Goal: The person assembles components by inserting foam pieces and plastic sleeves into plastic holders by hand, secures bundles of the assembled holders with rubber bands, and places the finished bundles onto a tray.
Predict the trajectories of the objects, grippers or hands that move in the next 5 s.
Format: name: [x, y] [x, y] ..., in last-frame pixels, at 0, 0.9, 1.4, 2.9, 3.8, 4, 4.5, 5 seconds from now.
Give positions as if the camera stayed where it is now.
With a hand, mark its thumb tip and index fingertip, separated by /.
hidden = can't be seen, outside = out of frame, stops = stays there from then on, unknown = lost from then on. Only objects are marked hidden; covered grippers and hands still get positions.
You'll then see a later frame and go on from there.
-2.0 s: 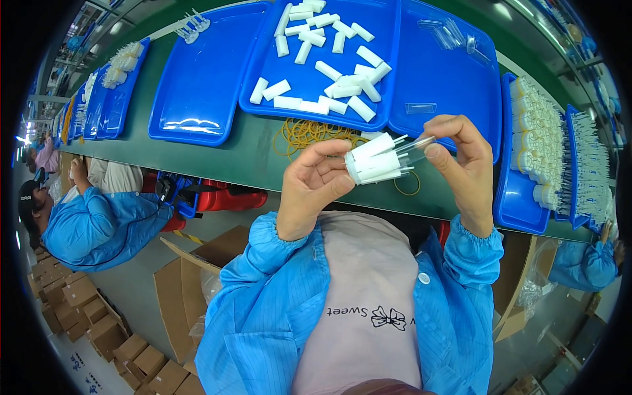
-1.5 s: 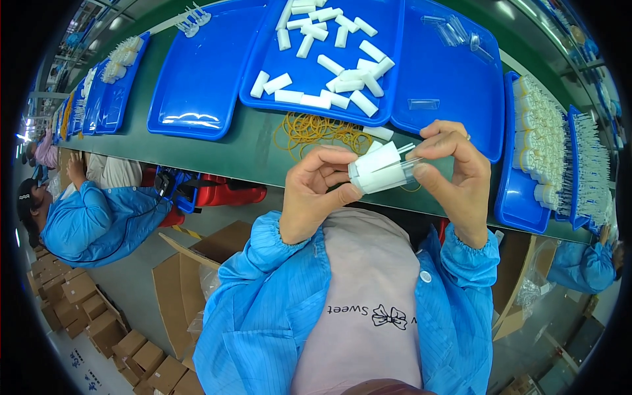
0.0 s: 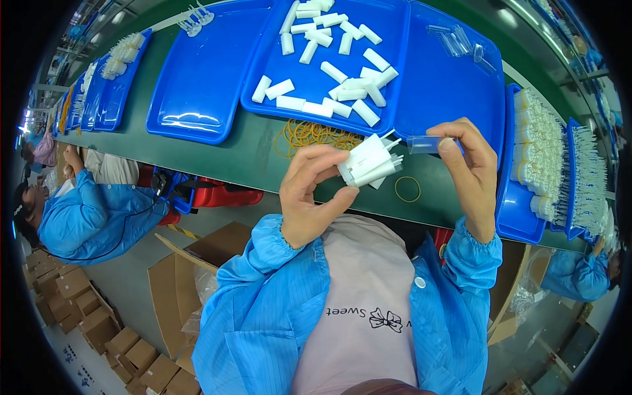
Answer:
white plastic holder with foam pieces: [367, 162] [376, 172] [375, 172] [385, 173] [363, 151] [364, 154] [360, 151] [351, 162]
clear plastic sleeve: [431, 144] [415, 159] [416, 160] [403, 183] hidden hidden hidden hidden
bunch of clear plastic sleeves: [462, 43] [462, 43] [462, 43] [462, 43] [462, 43] [462, 43] [463, 75] [453, 103]
left hand: [350, 192]/[344, 154] [355, 199]/[367, 164] [357, 202]/[370, 165] [367, 192]/[360, 162] [339, 166]/[339, 142] [336, 168]/[336, 141] [330, 164]/[332, 140] [319, 180]/[320, 150]
right hand: [440, 141]/[434, 137] [422, 155]/[417, 149] [421, 157]/[416, 151] [414, 180]/[422, 172] [437, 118]/[436, 95] [474, 39]/[487, 24] [456, 73]/[458, 57] [445, 20]/[448, 11]

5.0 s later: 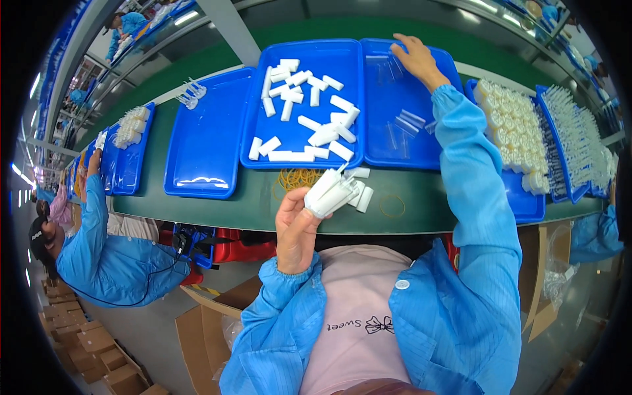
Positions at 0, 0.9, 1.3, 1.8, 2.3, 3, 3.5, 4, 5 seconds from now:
white plastic holder with foam pieces: [331, 193] [331, 205] [331, 199] [337, 201] [341, 206] [346, 206] [350, 202] [358, 199] [376, 206]
clear plastic sleeve: [376, 58] [387, 86] [384, 70] [366, 173] [356, 182] [365, 178] [376, 167] [397, 163] [396, 171]
left hand: [307, 212]/[306, 188] [302, 218]/[309, 194] [302, 212]/[310, 190] [321, 225]/[306, 188] [328, 236]/[316, 201] [332, 237]/[324, 200] [337, 232]/[341, 198] [342, 229]/[351, 193] [356, 231]/[371, 203]
right hand: [392, 46]/[394, 36] [391, 90]/[385, 77] [390, 70]/[391, 68] [410, 170]/[401, 170] [389, 182]/[388, 180] [392, 179]/[387, 181] [404, 184]/[400, 183] [415, 190]/[414, 184] [408, 182]/[405, 182]

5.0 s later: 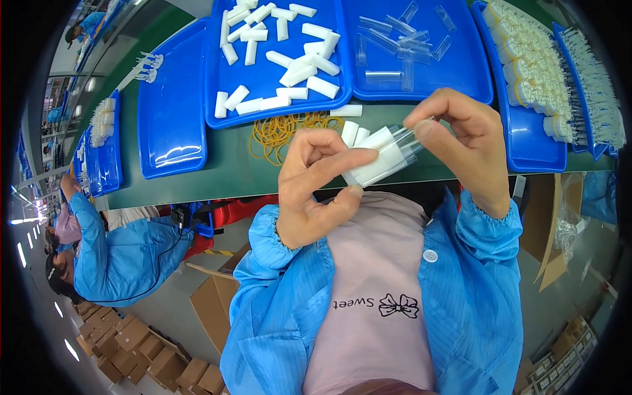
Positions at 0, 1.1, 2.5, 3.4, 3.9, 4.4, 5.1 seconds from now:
white plastic holder with foam pieces: [375, 158] [379, 155] [332, 138] [336, 140] [349, 153] [351, 160] [370, 181]
clear plastic sleeve: [405, 143] [388, 156] hidden hidden hidden hidden hidden
clear plastic sleeve: [383, 76] [383, 76] [382, 75] [400, 113] [370, 131] [392, 136] [394, 168]
left hand: [352, 191]/[368, 155] [360, 170]/[383, 147] [313, 143]/[333, 120] [318, 162]/[318, 127] [335, 178]/[332, 131] [326, 180]/[337, 135] [356, 195]/[363, 156]
right hand: [416, 126]/[412, 125] [384, 184]/[370, 101] [391, 77]/[389, 62] [416, 120]/[405, 72] [390, 139]/[377, 122] [416, 161]/[402, 141] [408, 184]/[398, 189]

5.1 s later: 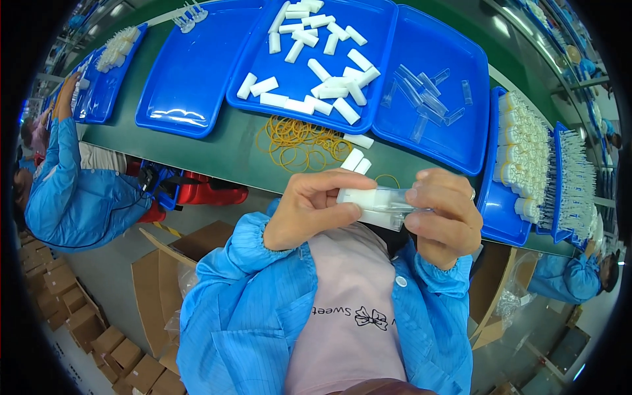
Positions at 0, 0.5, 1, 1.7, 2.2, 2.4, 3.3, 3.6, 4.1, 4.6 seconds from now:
white plastic holder with foam pieces: [369, 205] [363, 179] [369, 194] [363, 190] [326, 180] [308, 173] [348, 203] [358, 201] [328, 210] [356, 224]
clear plastic sleeve: [397, 200] [400, 184] [384, 191] hidden hidden hidden hidden hidden hidden hidden
yellow rubber band: [386, 185] [386, 185] [386, 185] [386, 185] [386, 185] [387, 187] [377, 214] [377, 214] [386, 232] [363, 207]
left hand: [353, 214]/[371, 183] [355, 200]/[363, 171] [363, 173]/[379, 165] [353, 175]/[382, 167] [325, 167]/[361, 155] [311, 164]/[332, 150] [364, 228]/[363, 203] [377, 229]/[376, 203] [264, 161]/[376, 170] [353, 216]/[370, 153]
right hand: [409, 216]/[404, 217] [406, 195]/[421, 174] [395, 198]/[400, 175] [362, 210]/[364, 161] [397, 189]/[406, 156] [393, 181]/[400, 178] [377, 253]/[379, 241] [362, 257]/[366, 251] [447, 270]/[443, 241] [349, 237]/[347, 198]

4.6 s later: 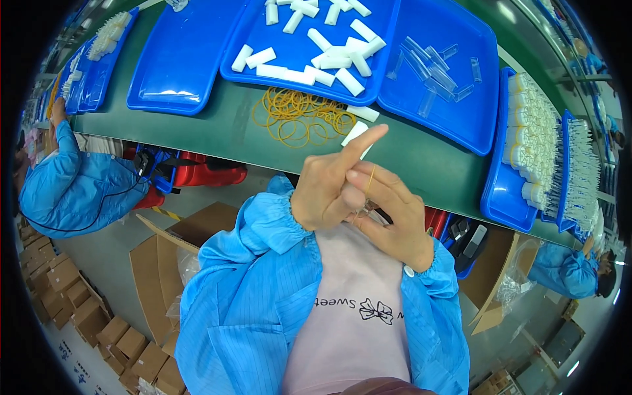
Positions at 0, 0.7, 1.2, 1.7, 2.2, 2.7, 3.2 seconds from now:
white plastic holder with foam pieces: [361, 202] [361, 195] [356, 207] [359, 194] [407, 166] [528, 193] [539, 194]
left hand: [359, 193]/[376, 126] [346, 159]/[385, 140] [339, 177]/[380, 149] [353, 157]/[384, 147] [297, 147]/[344, 112] [208, 48]/[253, 46] [169, 27]/[173, 23]
right hand: [353, 216]/[352, 174] [380, 199]/[374, 171] [373, 207]/[364, 188] [376, 204]/[369, 172] [401, 180]/[413, 158] [524, 192]/[537, 187] [548, 203]/[554, 200]

